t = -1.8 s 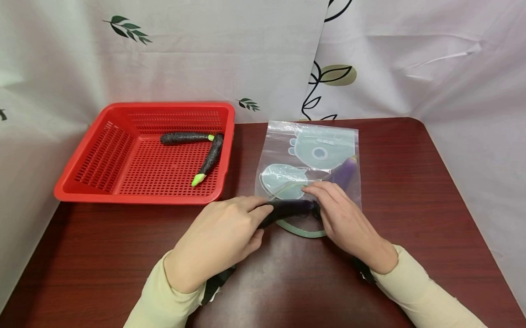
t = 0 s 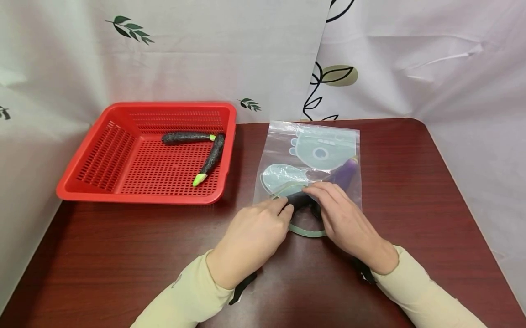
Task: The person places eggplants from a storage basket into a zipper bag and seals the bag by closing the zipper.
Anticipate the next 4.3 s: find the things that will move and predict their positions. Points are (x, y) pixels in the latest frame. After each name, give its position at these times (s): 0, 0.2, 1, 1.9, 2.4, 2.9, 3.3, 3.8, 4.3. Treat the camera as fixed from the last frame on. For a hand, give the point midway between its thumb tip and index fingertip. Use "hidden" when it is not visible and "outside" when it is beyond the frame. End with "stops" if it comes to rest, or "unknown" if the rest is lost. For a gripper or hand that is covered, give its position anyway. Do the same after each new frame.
glossy dark purple eggplant: (298, 200) (300, 199) (304, 196) (308, 192) (310, 190) stops
left hand: (283, 214) (283, 214) (288, 208) (292, 204) (292, 205) (293, 206) (292, 207) (289, 211) (251, 191)

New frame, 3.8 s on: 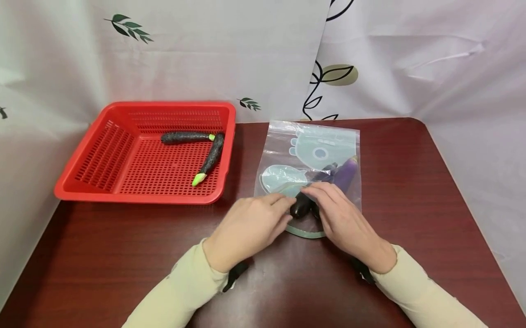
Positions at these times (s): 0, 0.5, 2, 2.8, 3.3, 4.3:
left hand: (289, 211) (250, 191) (154, 133) (154, 122) unknown

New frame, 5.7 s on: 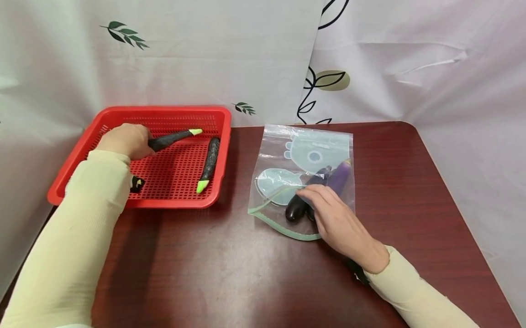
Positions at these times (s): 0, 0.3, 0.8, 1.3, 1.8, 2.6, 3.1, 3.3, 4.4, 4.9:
dark eggplant with green stem: (170, 139) (168, 140) (167, 136) (168, 133) (167, 133) (188, 148) (206, 159) (210, 168) (243, 201) (249, 205)
left hand: (142, 153) (138, 156) (138, 153) (144, 147) (144, 149) (165, 160) (180, 173) (186, 181) (219, 211) (232, 212)

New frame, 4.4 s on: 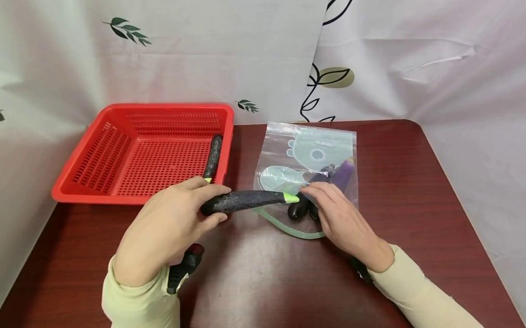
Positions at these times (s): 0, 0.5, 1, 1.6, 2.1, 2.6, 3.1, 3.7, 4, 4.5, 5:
dark eggplant with green stem: (246, 200) (252, 203) (266, 209) (275, 208) (282, 207) (286, 203) (290, 199) (291, 198) (293, 196) (295, 194) (296, 192)
left hand: (222, 209) (235, 210) (253, 211) (263, 214) (271, 223) (270, 224) (272, 216) (276, 213) (278, 212) (280, 207) (282, 204)

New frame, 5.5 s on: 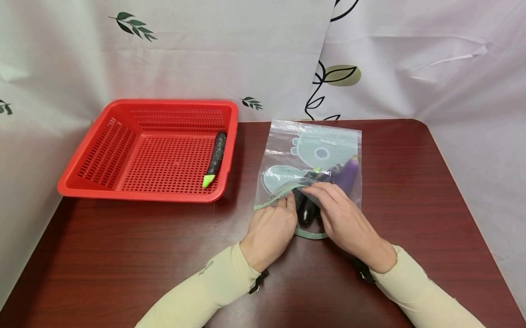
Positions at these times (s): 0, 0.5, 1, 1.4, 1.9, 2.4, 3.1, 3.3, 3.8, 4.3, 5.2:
left hand: (288, 201) (287, 203) (285, 204) (285, 207) (286, 210) (287, 214) (266, 204) (256, 195) (233, 178) (217, 170) (211, 173)

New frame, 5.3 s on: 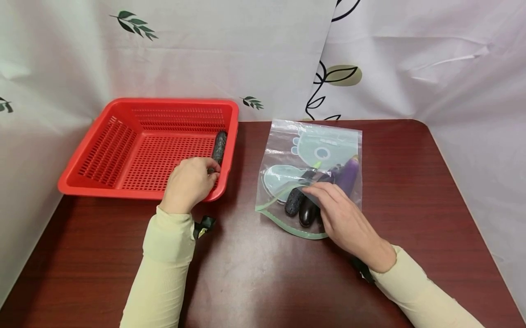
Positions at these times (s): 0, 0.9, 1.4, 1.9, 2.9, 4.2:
left hand: (211, 173) (212, 176) (211, 182) (208, 181) (198, 177) (192, 176)

